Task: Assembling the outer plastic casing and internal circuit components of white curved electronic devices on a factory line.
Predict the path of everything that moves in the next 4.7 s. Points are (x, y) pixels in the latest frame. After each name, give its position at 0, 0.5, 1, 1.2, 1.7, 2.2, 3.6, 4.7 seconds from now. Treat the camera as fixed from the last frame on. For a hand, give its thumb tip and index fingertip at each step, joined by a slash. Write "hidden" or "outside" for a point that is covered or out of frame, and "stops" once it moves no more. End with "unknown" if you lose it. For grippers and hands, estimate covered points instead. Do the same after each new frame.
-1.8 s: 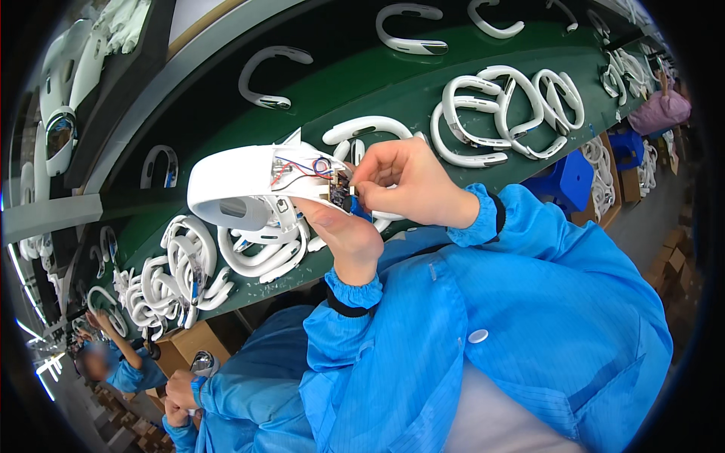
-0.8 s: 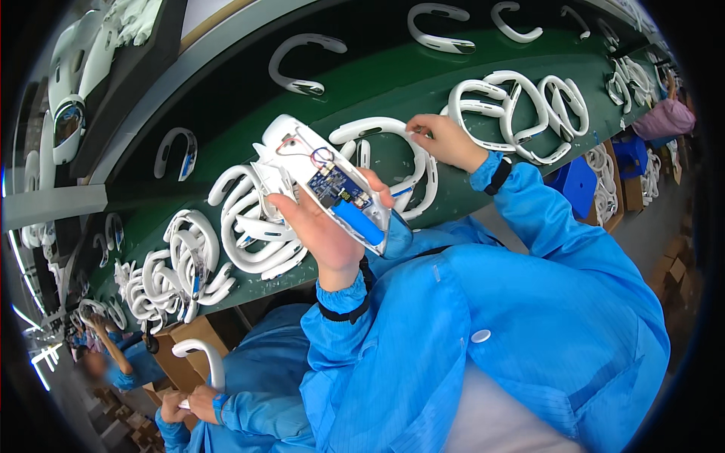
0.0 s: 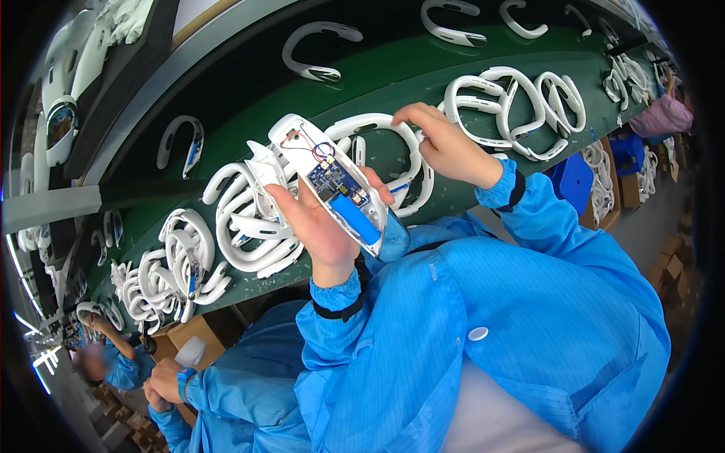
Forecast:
white curved neck fan body: (323, 176) (330, 174) (334, 173) (334, 172) (339, 180) (417, 130) (377, 114) (394, 105)
white curved cover panel: (267, 172) (267, 172) (267, 172) (267, 172) (267, 172) (268, 179) (319, 192) (372, 162)
left hand: (258, 191)/(347, 160) (266, 190)/(333, 138) (275, 183)/(334, 132) (275, 184)/(334, 134) (276, 188)/(354, 147) (273, 181)/(255, 195) (336, 191)/(316, 164) (391, 176)/(346, 140)
right hand: (426, 135)/(407, 132) (374, 199)/(360, 180) (371, 192)/(370, 177) (372, 193)/(369, 176) (382, 189)/(368, 147) (446, 95)/(381, 100) (380, 207)/(352, 146) (394, 146)/(360, 137)

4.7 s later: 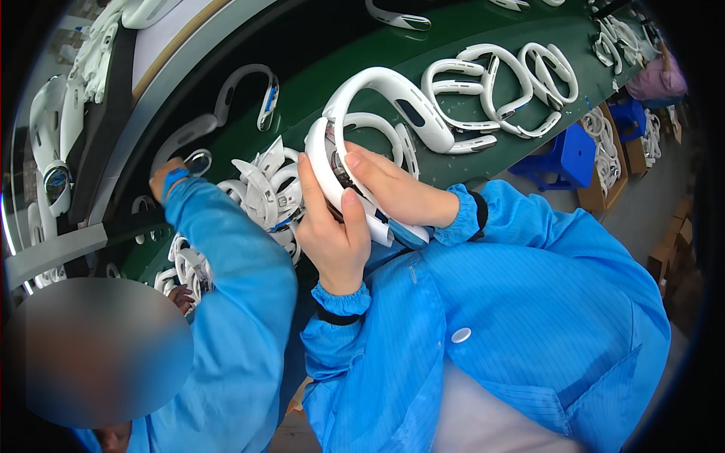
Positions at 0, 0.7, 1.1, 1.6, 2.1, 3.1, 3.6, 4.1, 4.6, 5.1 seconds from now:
white curved neck fan body: (346, 113) (354, 118) (345, 122) (328, 121) (317, 126) (249, 173) (241, 181) (246, 181) (244, 177) (253, 165)
white curved cover panel: (326, 176) (344, 169) (342, 181) (340, 184) (326, 176) (249, 230) (243, 235) (245, 233) (275, 236) (288, 216)
left hand: (348, 186)/(304, 156) (333, 173)/(320, 133) (325, 119)/(327, 112) (302, 119)/(315, 122) (269, 164)/(304, 139) (301, 248)/(252, 215) (295, 253)/(254, 224) (293, 252)/(261, 228) (262, 223)/(315, 230) (281, 219)/(319, 223)
right hand: (349, 155)/(320, 149) (354, 178)/(328, 145) (373, 242)/(332, 181) (391, 226)/(346, 181) (356, 221)/(323, 176) (252, 215)/(241, 185) (251, 254)/(235, 191) (244, 231)/(241, 196) (245, 189)/(250, 213) (262, 151)/(255, 188)

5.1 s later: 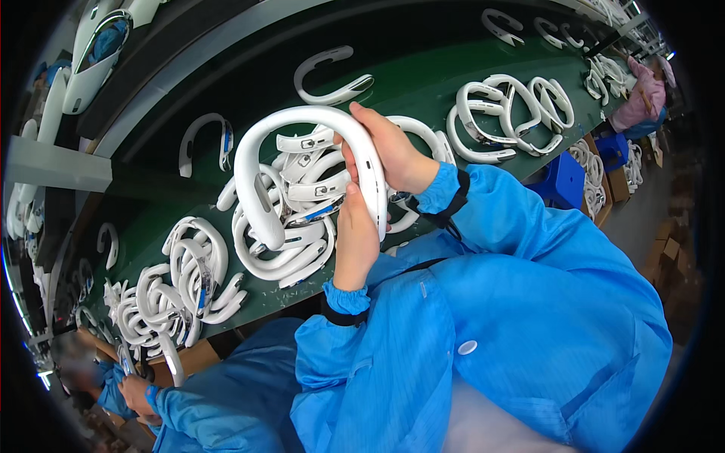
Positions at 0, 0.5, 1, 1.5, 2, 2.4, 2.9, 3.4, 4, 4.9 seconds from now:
white curved neck fan body: (334, 122) (336, 129) (321, 143) (329, 146) (315, 151) (326, 137) (370, 132) (360, 130) (338, 75) (365, 71)
white curved cover panel: (372, 176) (380, 183) (364, 185) (371, 196) (345, 183) (327, 198) (368, 197) (357, 190) (335, 107) (377, 76)
left hand: (349, 187)/(381, 202) (346, 182)/(387, 191) (331, 190)/(367, 180) (342, 191)/(392, 198) (331, 203)/(344, 185) (293, 222)/(353, 204) (311, 222)/(380, 211) (313, 216)/(372, 196) (267, 204)/(274, 201) (283, 218)/(292, 220)
right hand: (355, 105)/(338, 141) (361, 119)/(351, 156) (345, 128)/(334, 166) (356, 142)/(340, 172) (354, 150)/(329, 153) (353, 213)/(319, 191) (391, 240)/(348, 197) (382, 231)/(340, 196) (351, 159)/(345, 118) (339, 89)/(350, 83)

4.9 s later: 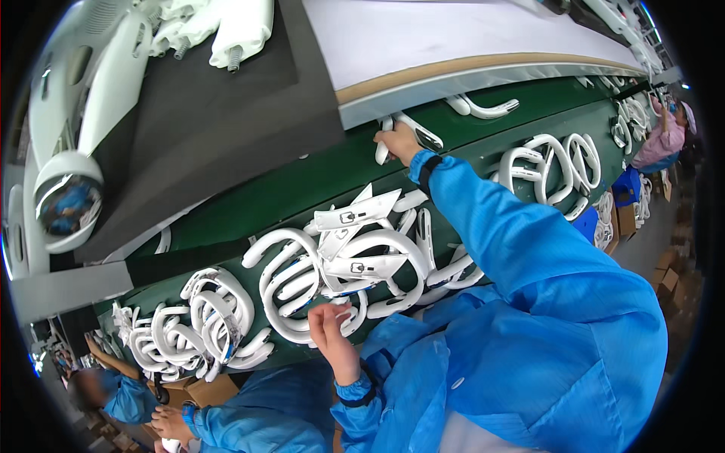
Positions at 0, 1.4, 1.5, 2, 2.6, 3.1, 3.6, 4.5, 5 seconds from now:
white curved neck fan body: (410, 125) (556, 287) stops
white curved cover panel: (421, 131) (541, 288) stops
white curved neck fan body: (383, 142) (313, 231) (318, 231) (320, 239) (304, 243) (318, 250) (344, 255) (357, 256) (465, 218)
left hand: (326, 310)/(334, 310) (422, 376)/(401, 295) (432, 377)/(410, 301) (380, 368)/(370, 293) (397, 384)/(369, 295) (333, 375)/(375, 307) (330, 350)/(406, 303) (351, 343)/(417, 299) (409, 324)/(399, 284)
right hand: (377, 137)/(387, 129) (447, 339)/(436, 330) (445, 337)/(438, 329) (434, 338)/(419, 331) (426, 340)/(418, 334) (454, 288)/(455, 279) (454, 318)/(450, 310) (439, 344)/(440, 338) (523, 268)/(469, 280)

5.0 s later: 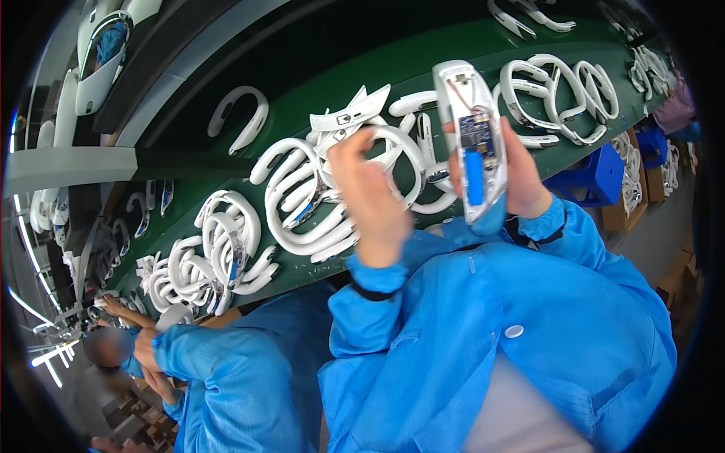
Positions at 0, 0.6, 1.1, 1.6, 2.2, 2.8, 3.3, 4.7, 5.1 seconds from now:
white curved neck fan body: (470, 130) (482, 119) (485, 118) (496, 120) (516, 121) (480, 85) (475, 51) (447, 96) (432, 94)
white curved cover panel: hidden (363, 169) (341, 199) (464, 228) (494, 164) (433, 121) (458, 108) (450, 165) (439, 166)
left hand: (373, 160)/(368, 132) (359, 183)/(351, 170) (322, 183)/(332, 186) (478, 282)/(460, 251) (460, 163)/(465, 123) (443, 132)/(440, 130) (489, 146)/(433, 106) (433, 92)/(417, 82) (398, 89)/(406, 93)
right hand: (504, 113)/(444, 127) (512, 101)/(464, 118) (521, 100)/(466, 111) (527, 95)/(477, 114) (538, 180)/(503, 137) (495, 177)/(470, 123) (493, 128)/(457, 106) (487, 216)/(441, 157) (487, 207)/(450, 176)

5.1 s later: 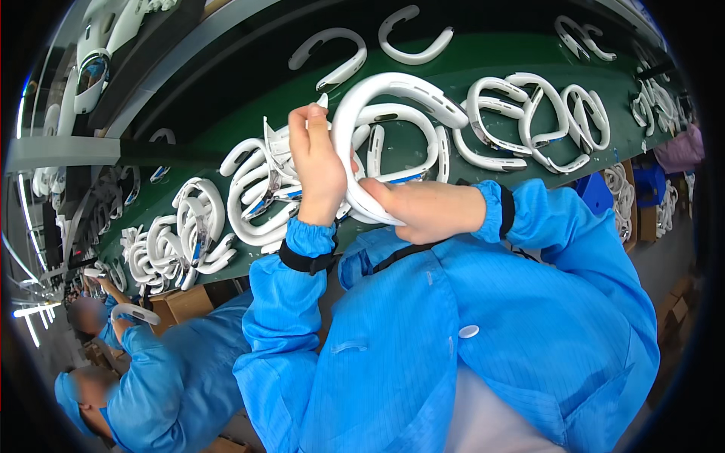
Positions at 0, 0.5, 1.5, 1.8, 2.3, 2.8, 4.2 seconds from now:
white curved neck fan body: (351, 111) (356, 112) (353, 109) (346, 112) (345, 151) (327, 118) (377, 111)
white curved cover panel: (349, 181) (358, 171) (349, 175) (347, 167) (353, 183) (317, 197) (411, 175)
left hand: (311, 107)/(328, 109) (317, 123)/(314, 108) (313, 156)/(311, 132) (327, 153)/(312, 128) (302, 152)/(351, 138) (278, 143)/(316, 150) (380, 158)/(410, 180)
right hand: (402, 226)/(367, 191) (392, 221)/(357, 153) (372, 165)/(338, 160) (356, 166)/(332, 166) (349, 202)/(336, 178) (379, 238)/(363, 219) (404, 96)/(380, 120)

